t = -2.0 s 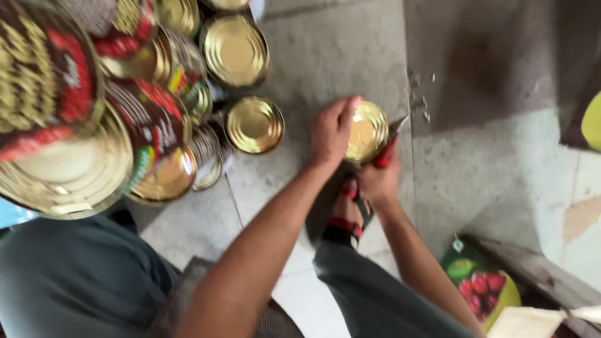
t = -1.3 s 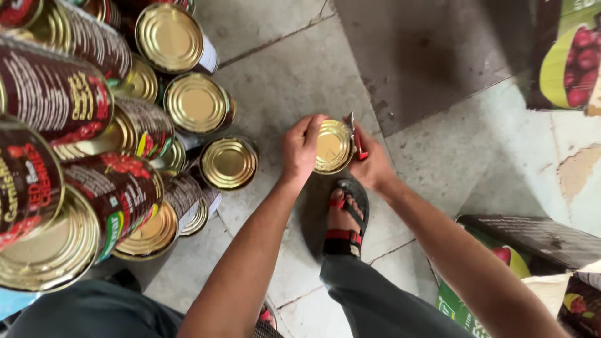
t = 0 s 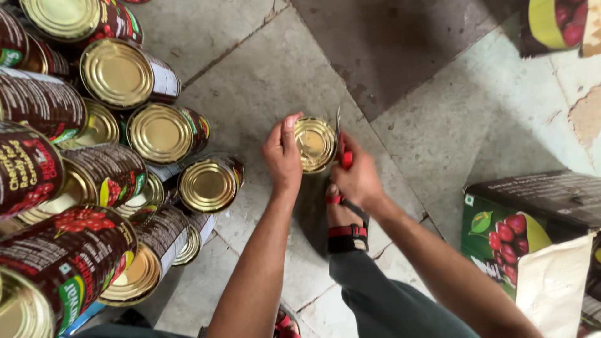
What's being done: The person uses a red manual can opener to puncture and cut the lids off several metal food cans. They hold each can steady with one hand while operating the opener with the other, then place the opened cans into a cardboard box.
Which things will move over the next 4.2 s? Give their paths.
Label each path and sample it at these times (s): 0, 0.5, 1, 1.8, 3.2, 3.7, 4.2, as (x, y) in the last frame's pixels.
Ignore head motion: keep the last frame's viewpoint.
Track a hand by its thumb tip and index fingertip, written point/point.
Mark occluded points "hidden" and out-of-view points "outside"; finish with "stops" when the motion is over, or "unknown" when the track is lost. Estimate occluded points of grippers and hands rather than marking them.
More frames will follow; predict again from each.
red manual can opener: (342, 146) (344, 138) (339, 127) (391, 84) (375, 143) (368, 143) (313, 151)
cherry can with gold lid: (312, 145) (313, 144) (314, 144) (317, 149) outside outside hidden
left hand: (290, 120)/(299, 116) (292, 121)/(300, 117) (293, 118)/(301, 116) (305, 121)/(305, 113) outside outside (299, 158)/(302, 150)
right hand: (335, 169)/(335, 136) (345, 158)/(337, 122) (349, 143)/(329, 110) (374, 112)/(381, 71) (362, 157)/(366, 134) (350, 163)/(353, 149) (514, 256)/(539, 219)

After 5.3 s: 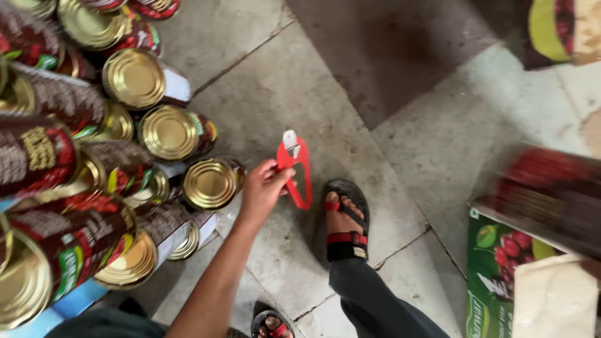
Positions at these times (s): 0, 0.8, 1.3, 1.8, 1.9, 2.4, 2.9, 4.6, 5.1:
red manual can opener: (294, 167) (378, 137) (352, 157) (351, 155) (353, 148) (354, 142) (345, 137) (312, 140) (315, 143)
cherry can with gold lid: (549, 195) (332, 143) (321, 162) (319, 160) (318, 159) (317, 162) (316, 163) (301, 157) (301, 157)
left hand: (289, 172)/(288, 170) (348, 140)/(335, 118) (305, 137)/(305, 133) (305, 129)/(307, 126) (306, 129)/(307, 127) (313, 129)/(313, 127) (317, 128)/(317, 127) unknown
right hand: (483, 182)/(527, 112) (377, 151)/(366, 118) (346, 178)/(346, 139) (334, 160)/(334, 134) (339, 163)/(335, 138) (353, 159)/(345, 131) (351, 150)/(332, 127) (313, 163)/(317, 129) (315, 164)/(317, 132)

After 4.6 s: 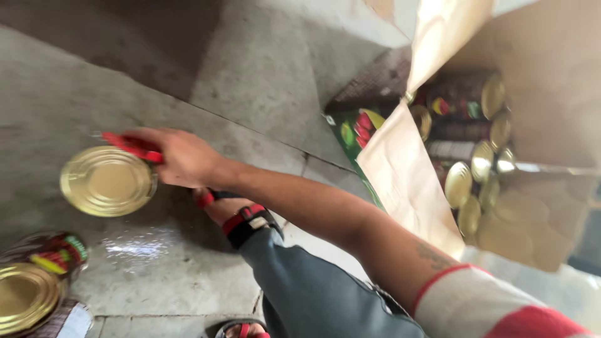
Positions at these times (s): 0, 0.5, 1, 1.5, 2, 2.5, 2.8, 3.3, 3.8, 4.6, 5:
red manual can opener: (131, 146) (138, 146) (161, 144) (183, 132) (186, 127) (171, 121) (164, 125) (180, 116) (199, 128) (182, 126) (180, 116)
cherry can with gold lid: (109, 180) (109, 180) (109, 180) (149, 162) (150, 166) (145, 166) (146, 167) (138, 165) (149, 158) (154, 157) (155, 159)
right hand: (154, 167)/(128, 130) (156, 167)/(130, 133) (166, 170)/(144, 138) (189, 152)/(163, 122) (192, 150)/(168, 119) (176, 137)/(146, 116) (173, 131)/(133, 116) (190, 139)/(166, 124) (205, 152)/(187, 129) (180, 151)/(148, 115) (196, 129)/(167, 112)

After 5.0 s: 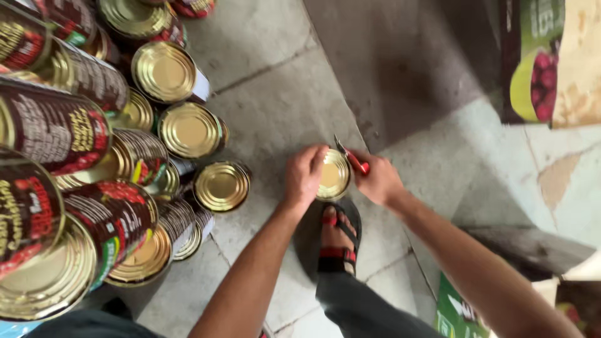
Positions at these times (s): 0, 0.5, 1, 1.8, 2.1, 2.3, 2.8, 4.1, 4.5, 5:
red manual can opener: (354, 160) (349, 158) (352, 180) (348, 167) (343, 162) (339, 160) (346, 180) (340, 156) (336, 153) (385, 161)
cherry can with gold lid: (329, 175) (329, 176) (323, 180) (323, 180) (322, 181) (321, 181) (318, 178) (317, 175) stops
left hand: (325, 149)/(325, 147) (323, 147)/(322, 150) (305, 159)/(313, 157) (308, 153)/(314, 154) (310, 153)/(313, 156) (309, 151)/(312, 154) (300, 154)/(309, 154) (305, 145)/(308, 149) (306, 147)/(310, 151) (332, 203)/(328, 160)
right hand: (357, 175)/(348, 152) (349, 169)/(339, 145) (337, 197)/(345, 170) (346, 181)/(336, 152) (340, 176)/(330, 149) (341, 172)/(329, 144) (333, 200)/(337, 168) (347, 166)/(340, 128) (336, 165)/(327, 131) (377, 178)/(384, 145)

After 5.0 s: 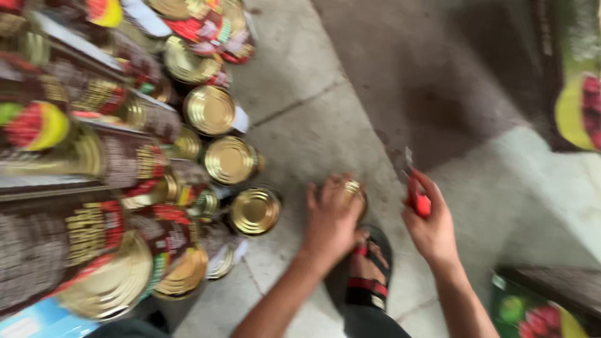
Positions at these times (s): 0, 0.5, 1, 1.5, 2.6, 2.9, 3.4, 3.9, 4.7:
red manual can opener: (416, 191) (408, 213) (403, 191) (398, 190) (298, 219) (315, 225) (326, 219) (306, 207) (393, 199)
cherry can with gold lid: (344, 199) (306, 160) (195, 69) (165, 61) hidden hidden (160, 61) stops
cherry can with gold lid: hidden hidden hidden hidden outside outside outside (360, 184) (362, 201)
left hand: (360, 232)/(356, 189) (323, 185)/(311, 127) (228, 81)/(165, 32) (211, 71)/(169, 22) (298, 206)/(298, 186) (316, 211)/(314, 185) (332, 202)/(319, 174) (319, 199)/(296, 168) (352, 177)/(352, 173)
right hand: (407, 208)/(414, 175) (397, 231)/(400, 211) (392, 211)/(398, 182) (390, 213)/(394, 187) outside outside outside (360, 210)/(361, 157) (385, 219)/(379, 208)

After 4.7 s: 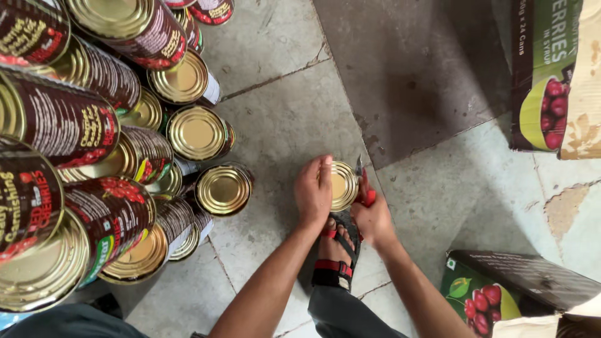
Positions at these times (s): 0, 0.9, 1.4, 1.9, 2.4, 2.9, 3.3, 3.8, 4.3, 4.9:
red manual can opener: (364, 185) (367, 190) (359, 176) (358, 179) (355, 190) (358, 179) (355, 174) (348, 165) (354, 185) (355, 183)
left hand: (328, 161)/(328, 157) (341, 156)/(339, 155) (344, 159)/(343, 159) (308, 141)/(319, 142) (316, 154)/(322, 150) (321, 154)/(325, 152) (322, 156)/(325, 155) (323, 158)/(325, 157) (307, 157)/(316, 152) (321, 158)/(323, 159)
right hand: (356, 204)/(351, 193) (353, 197)/(351, 179) (353, 194)/(351, 161) (341, 191)/(344, 157) (345, 198)/(348, 180) (356, 192)/(351, 166) (353, 181)/(347, 154) (346, 174)/(337, 148) (344, 185)/(350, 161) (340, 195)/(350, 163)

